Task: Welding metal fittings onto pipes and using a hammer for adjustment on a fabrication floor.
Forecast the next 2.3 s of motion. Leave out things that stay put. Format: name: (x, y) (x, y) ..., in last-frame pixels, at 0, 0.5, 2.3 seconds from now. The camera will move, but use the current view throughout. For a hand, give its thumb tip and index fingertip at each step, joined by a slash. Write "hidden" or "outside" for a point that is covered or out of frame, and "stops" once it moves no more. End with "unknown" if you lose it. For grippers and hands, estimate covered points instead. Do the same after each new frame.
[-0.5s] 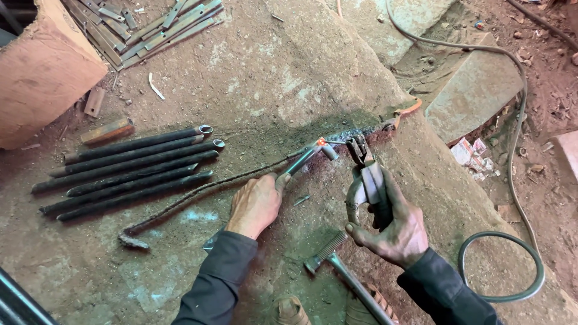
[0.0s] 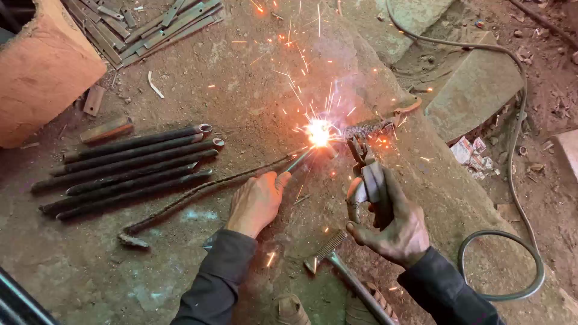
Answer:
welding electrode holder: (372, 179) (444, 174) (393, 190)
left hand: (286, 173)/(273, 190) (287, 173)/(273, 184) (287, 180)/(278, 171)
right hand: (352, 226)/(389, 165) (425, 201)/(458, 169) unknown

